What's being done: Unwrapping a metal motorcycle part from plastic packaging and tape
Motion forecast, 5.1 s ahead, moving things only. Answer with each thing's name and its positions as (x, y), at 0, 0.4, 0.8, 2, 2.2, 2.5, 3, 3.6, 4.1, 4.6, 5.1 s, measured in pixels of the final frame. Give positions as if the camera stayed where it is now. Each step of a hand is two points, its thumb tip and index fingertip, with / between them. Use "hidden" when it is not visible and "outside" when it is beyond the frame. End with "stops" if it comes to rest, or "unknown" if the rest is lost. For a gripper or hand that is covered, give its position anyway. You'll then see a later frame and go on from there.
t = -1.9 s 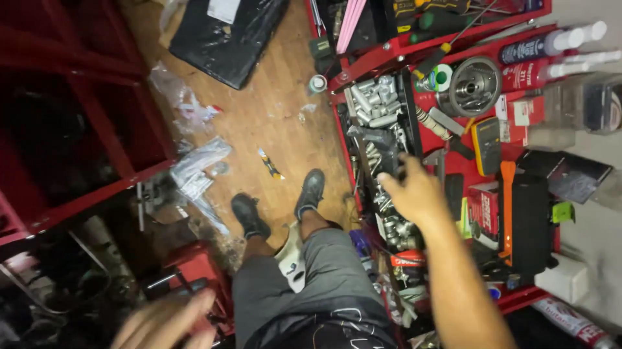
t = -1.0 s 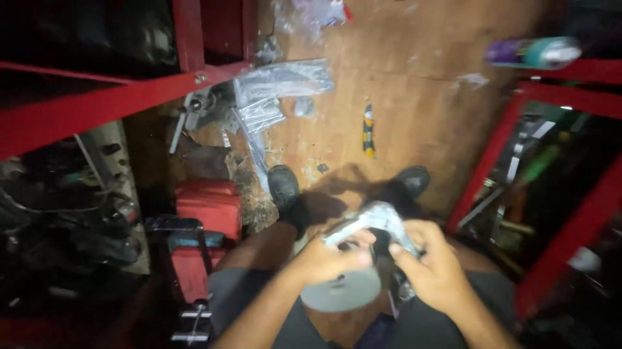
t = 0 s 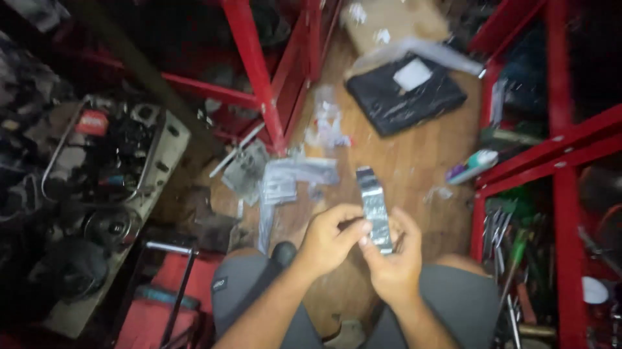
plastic-wrapped angled metal bracket: (374, 208) (355, 210) (342, 204) (344, 223) (341, 226) (341, 229) (345, 215) (350, 213) (354, 218) (347, 217) (348, 221)
left hand: (366, 225)/(368, 216) (350, 223)/(345, 228) (336, 214)/(335, 202) (342, 227)/(330, 229) (328, 227)/(325, 230) (329, 231)/(332, 219) (343, 221)/(338, 221) (335, 219)/(333, 224) (346, 219)/(340, 217) (341, 220)/(337, 222) (341, 219)/(340, 224)
right hand: (364, 240)/(397, 212) (356, 245)/(379, 212) (343, 234)/(363, 210) (347, 251)/(358, 218) (342, 248)/(353, 215) (338, 250)/(354, 215) (353, 236)/(355, 217) (359, 230)/(352, 220) (369, 231)/(354, 231) (354, 234)/(346, 232) (340, 252)/(346, 236)

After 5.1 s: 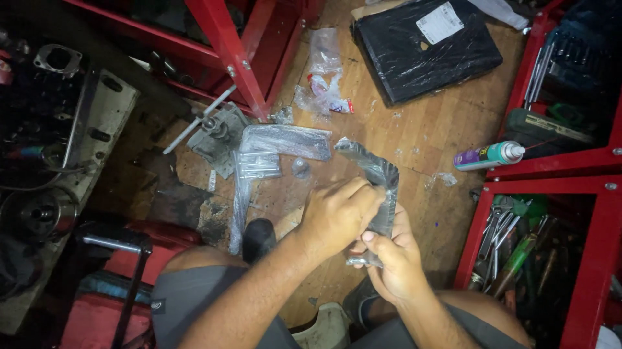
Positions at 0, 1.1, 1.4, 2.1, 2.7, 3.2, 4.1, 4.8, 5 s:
plastic-wrapped angled metal bracket: (386, 199) (392, 202) (387, 206) (364, 214) (363, 218) (363, 218) (372, 210) (371, 214) (369, 216)
left hand: (376, 193)/(374, 201) (377, 204)/(378, 193) (366, 193)/(344, 150) (350, 186)/(366, 194) (347, 190)/(364, 196) (355, 189)/(365, 192) (366, 196)/(364, 192) stops
right hand: (364, 235)/(374, 210) (400, 245)/(381, 233) (407, 256)/(369, 217) (372, 229)/(374, 218) (378, 226)/(379, 228) (372, 224)/(368, 216) (371, 225)/(373, 224) (373, 222)/(375, 225) (371, 227)/(374, 228)

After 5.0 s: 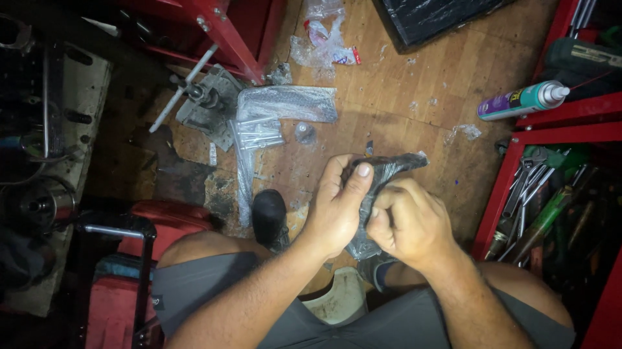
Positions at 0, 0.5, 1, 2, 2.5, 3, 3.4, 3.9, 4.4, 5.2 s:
left hand: (365, 165)/(365, 164) (354, 162)/(361, 165) (365, 169)/(368, 168) (365, 164)/(368, 159) (363, 165)/(368, 157) (360, 168)/(367, 157) (358, 166)/(364, 156) (362, 169)/(366, 153) (360, 167)/(363, 151) (363, 170)/(368, 157)
right hand: (375, 204)/(379, 204) (374, 197)/(377, 202) (382, 195)/(387, 202) (393, 185)/(391, 183) (386, 186)/(389, 185) (385, 189)/(384, 186) (395, 183)/(395, 182) (392, 182)/(393, 182) (387, 181)/(387, 179) (394, 184)/(394, 183)

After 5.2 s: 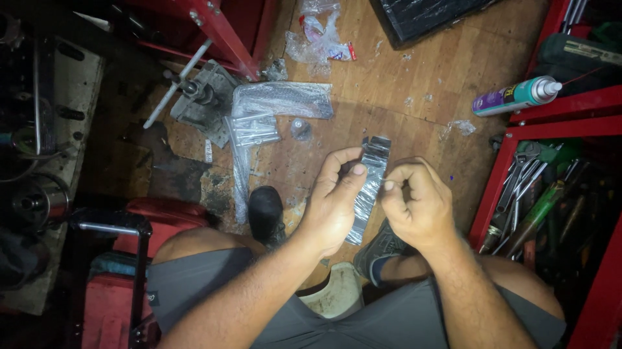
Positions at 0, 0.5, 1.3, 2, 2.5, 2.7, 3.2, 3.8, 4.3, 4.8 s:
plastic-wrapped angled metal bracket: (370, 184) (370, 179) (370, 172) (374, 170) (372, 171) (370, 170) (370, 175) (365, 182) (367, 183) (361, 179)
left hand: (358, 164)/(364, 152) (356, 165)/(359, 151) (358, 169)/(358, 155) (365, 177)/(367, 152) (364, 186)/(371, 152) (365, 186)/(370, 151) (362, 193)/(374, 152) (359, 186)/(359, 148) (360, 189)/(362, 157) (354, 182)/(355, 150)
right hand: (389, 178)/(389, 177) (387, 181)/(386, 178) (382, 176)/(383, 176) (390, 174)/(392, 174) (394, 171)/(395, 171) (383, 173)/(386, 173) (388, 172)/(393, 172) (387, 181)/(399, 170) (386, 182)/(388, 180) (400, 175)/(404, 165)

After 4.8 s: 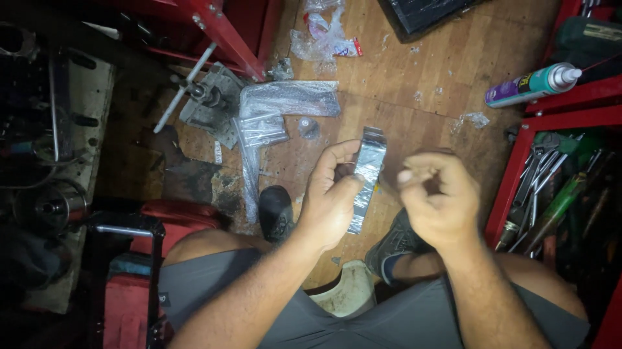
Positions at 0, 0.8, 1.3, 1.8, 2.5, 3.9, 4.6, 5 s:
plastic-wrapped angled metal bracket: (367, 176) (377, 177) (382, 172) (388, 159) (393, 157) (392, 177) (392, 173) (396, 173)
left hand: (361, 180)/(361, 147) (371, 183)/(374, 149) (373, 177)/(374, 147) (376, 172)/(376, 143) (382, 168)/(395, 159) (372, 152)/(374, 153) (374, 155)/(370, 154) (371, 150)/(375, 155)
right hand: (407, 172)/(411, 161) (398, 172)/(405, 175) (407, 163)/(403, 165) (415, 159)/(413, 158) (404, 169)/(405, 166) (400, 175)/(406, 146) (399, 174)/(418, 144) (401, 175)/(417, 142)

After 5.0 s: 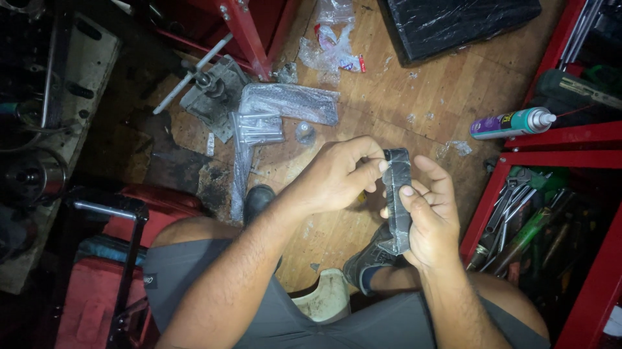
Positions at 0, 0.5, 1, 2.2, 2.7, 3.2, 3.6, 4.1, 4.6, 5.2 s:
plastic-wrapped angled metal bracket: (398, 189) (394, 190) (404, 188) (400, 187) (397, 189) (407, 189) (434, 182) (419, 185) (416, 185) (440, 192)
left hand: (380, 165)/(382, 169) (374, 166)/(370, 165) (389, 162)/(382, 163) (376, 165)/(385, 145) (373, 166)/(380, 162) (389, 162)/(391, 159) (394, 175)/(396, 171) (405, 186)/(402, 176) (404, 195)/(398, 198) (373, 165)/(370, 135)
right hand: (402, 192)/(419, 163) (401, 193)/(416, 165) (414, 189)/(428, 161) (411, 187)/(427, 165) (408, 190)/(425, 166) (421, 186)/(426, 164) (451, 197)/(425, 198) (421, 203)/(401, 198) (432, 199)/(400, 208) (457, 205)/(434, 235)

